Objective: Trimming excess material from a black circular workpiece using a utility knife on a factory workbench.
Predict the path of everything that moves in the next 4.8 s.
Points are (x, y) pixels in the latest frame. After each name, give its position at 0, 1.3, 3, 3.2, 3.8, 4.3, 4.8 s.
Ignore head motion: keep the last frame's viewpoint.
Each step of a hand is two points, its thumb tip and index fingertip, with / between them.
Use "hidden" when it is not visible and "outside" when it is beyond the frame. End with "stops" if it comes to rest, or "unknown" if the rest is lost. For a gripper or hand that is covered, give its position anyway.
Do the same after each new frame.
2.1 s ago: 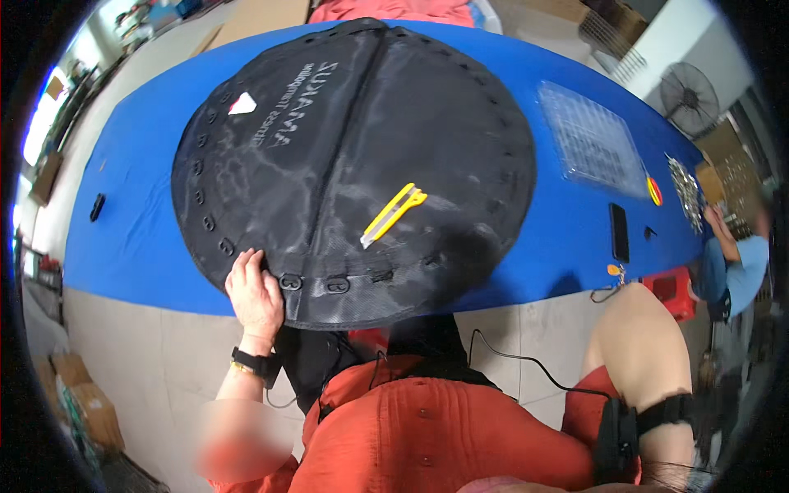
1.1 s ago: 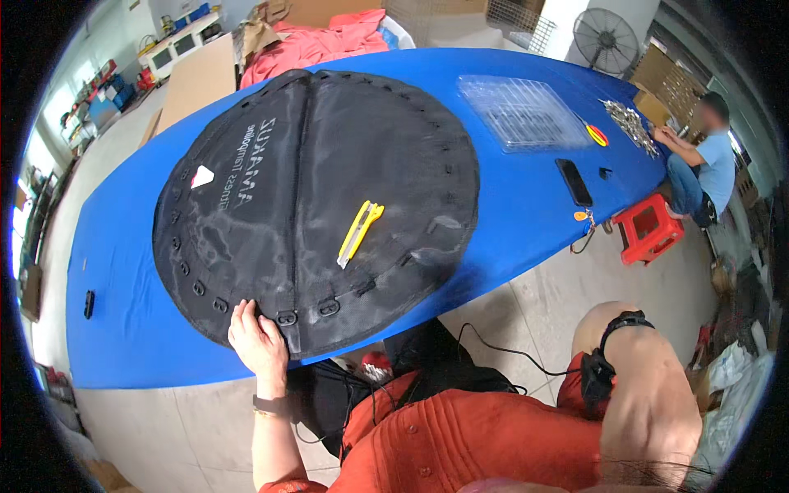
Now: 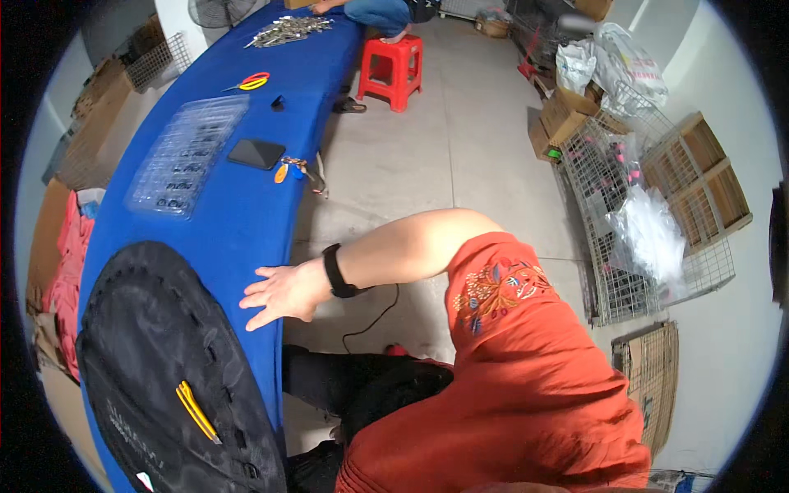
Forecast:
left hand: outside (242, 468)/(230, 464) (337, 412)/(331, 413) (372, 406)/(365, 407) (372, 413)/(373, 416) (350, 418)/(359, 421) (352, 426)/(360, 429)
right hand: (307, 317)/(250, 330) (243, 322)/(229, 343) (285, 272)/(252, 307) (283, 273)/(251, 307) (286, 268)/(250, 303) (284, 262)/(248, 298) (302, 261)/(279, 285)

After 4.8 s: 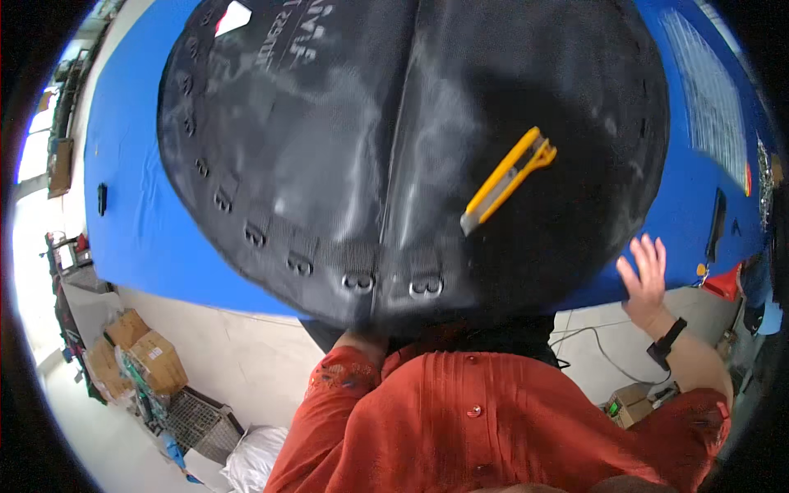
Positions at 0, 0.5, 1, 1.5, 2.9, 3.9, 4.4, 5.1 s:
yellow utility knife: (508, 179) (508, 179) (508, 179) (508, 179) (487, 179) (468, 219) (492, 242) (478, 253)
round black trampoline mat: (409, 111) (409, 111) (409, 111) (409, 111) (416, 152) (432, 169) (424, 187) (424, 187)
red stool with white padding: (432, 289) (439, 283) (445, 277) (450, 314) stops
left hand: (421, 279)/(408, 274) (445, 239)/(434, 228) (440, 265)/(432, 249) (396, 318)/(390, 303) (391, 293)/(386, 283) (411, 284)/(408, 276) (432, 286)/(425, 274) (432, 283)/(427, 276)
right hand: (628, 278)/(616, 259) (622, 282)/(610, 263) (628, 265)/(613, 233) (629, 261)/(614, 230) (495, 185)/(488, 173) (468, 244)/(466, 214) (488, 263)/(486, 240) (490, 264)/(474, 238)

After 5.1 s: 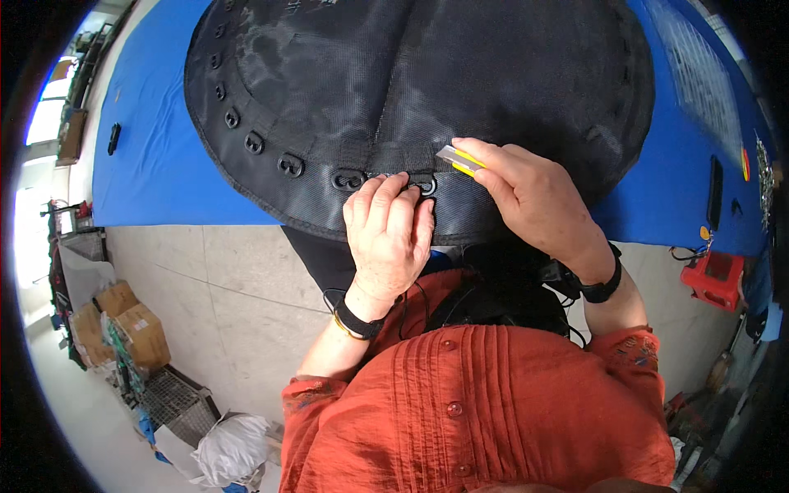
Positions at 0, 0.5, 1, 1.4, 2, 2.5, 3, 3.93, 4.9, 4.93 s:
yellow utility knife: (469, 163) (464, 175) (463, 176) (464, 174) (458, 180) stops
right hand: (481, 169)/(464, 144) (477, 177)/(459, 158) (480, 178)/(461, 157) (478, 175)/(458, 156) (477, 185)/(457, 160) (477, 185)/(458, 160) (475, 185)/(456, 159) (469, 180)/(455, 162) (463, 197)/(457, 164) (463, 197)/(458, 163)

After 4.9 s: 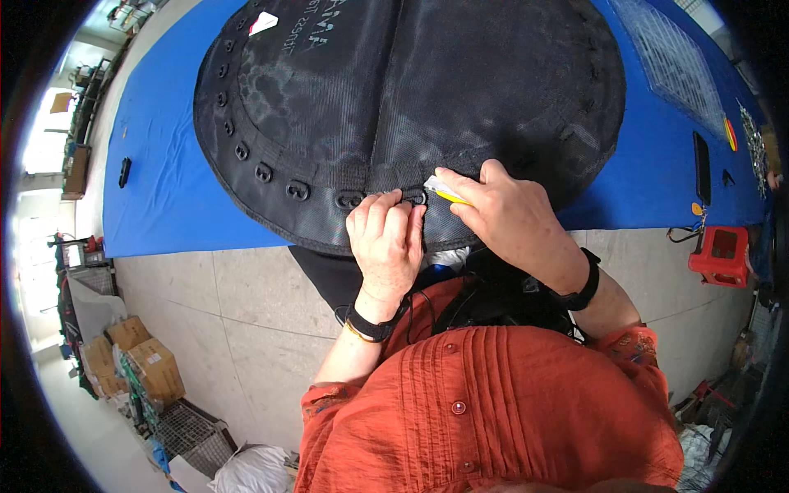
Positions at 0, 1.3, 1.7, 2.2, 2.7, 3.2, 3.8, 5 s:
yellow utility knife: (451, 194) (453, 201) (455, 198) (448, 203) (446, 199) (457, 198) (455, 194) (445, 159)
left hand: (417, 210)/(409, 205) (419, 211)/(411, 206) (420, 208)/(412, 205) (415, 210)/(406, 208) (412, 204)/(404, 204) (418, 211)/(414, 206) (423, 213)/(415, 205) (421, 187)/(414, 184)
right hand: (456, 207)/(448, 176) (458, 213)/(449, 180) (460, 209)/(447, 176) (450, 215)/(439, 179) (448, 211)/(437, 175) (462, 208)/(450, 179) (463, 206)/(445, 176) (448, 173)/(433, 146)

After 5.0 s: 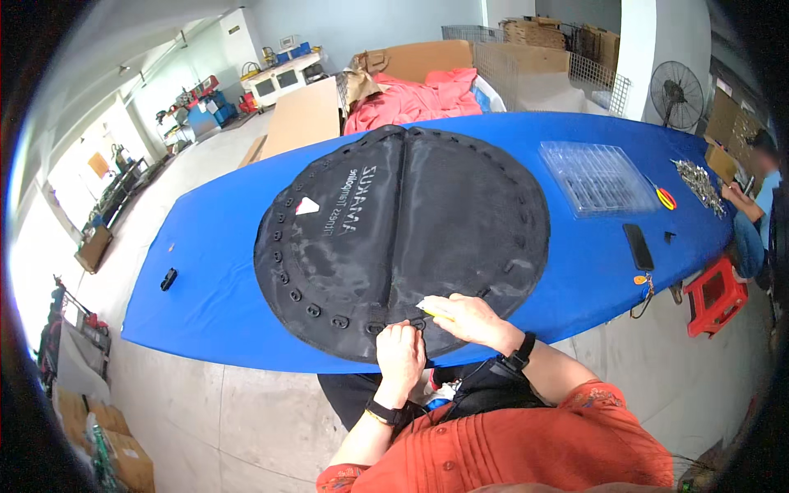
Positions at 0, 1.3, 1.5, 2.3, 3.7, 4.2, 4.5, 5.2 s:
yellow utility knife: (433, 312) (444, 309) (443, 312) (444, 310) (448, 317) (448, 323) (446, 323) (441, 325)
left hand: (418, 333)/(412, 330) (412, 342)/(412, 334) (410, 345)/(410, 337) (399, 337)/(388, 315) (421, 342)/(415, 324) (420, 342)/(418, 326) (420, 341)/(417, 330) (416, 339)/(414, 332)
right hand: (435, 321)/(424, 304) (437, 319)/(431, 297) (437, 321)/(430, 300) (440, 321)/(434, 300) (451, 327)/(441, 302) (453, 333)/(440, 309) (450, 332)/(438, 309) (447, 335)/(436, 313)

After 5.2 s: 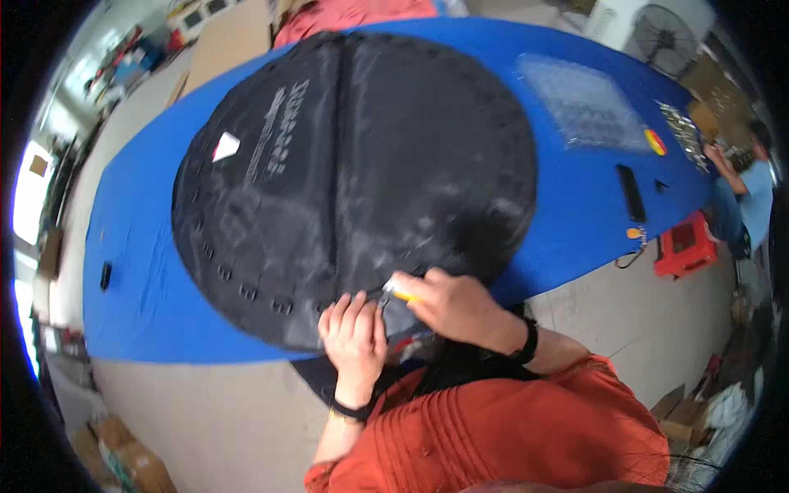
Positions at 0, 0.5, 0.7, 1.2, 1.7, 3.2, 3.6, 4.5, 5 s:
yellow utility knife: (404, 293) (401, 295) (403, 287) (406, 272) (403, 266) (387, 186) (382, 174) (367, 167) (371, 163)
round black trampoline mat: (349, 179) (349, 179) (349, 179) (349, 179) (349, 179) (343, 152) stops
left hand: (375, 311)/(372, 304) (369, 313)/(365, 304) (373, 305)/(369, 296) (379, 298)/(372, 287) (381, 295)/(374, 284) (348, 225)/(333, 205) (347, 184)/(324, 201) (352, 189)/(325, 191) (354, 196)/(330, 196)
right hand: (413, 305)/(397, 279) (408, 308)/(393, 283) (410, 298)/(395, 279) (411, 279)/(393, 259) (412, 273)/(389, 254) (383, 198)/(376, 178) (380, 184)/(378, 166) (363, 182)/(365, 155) (366, 178)/(370, 151)

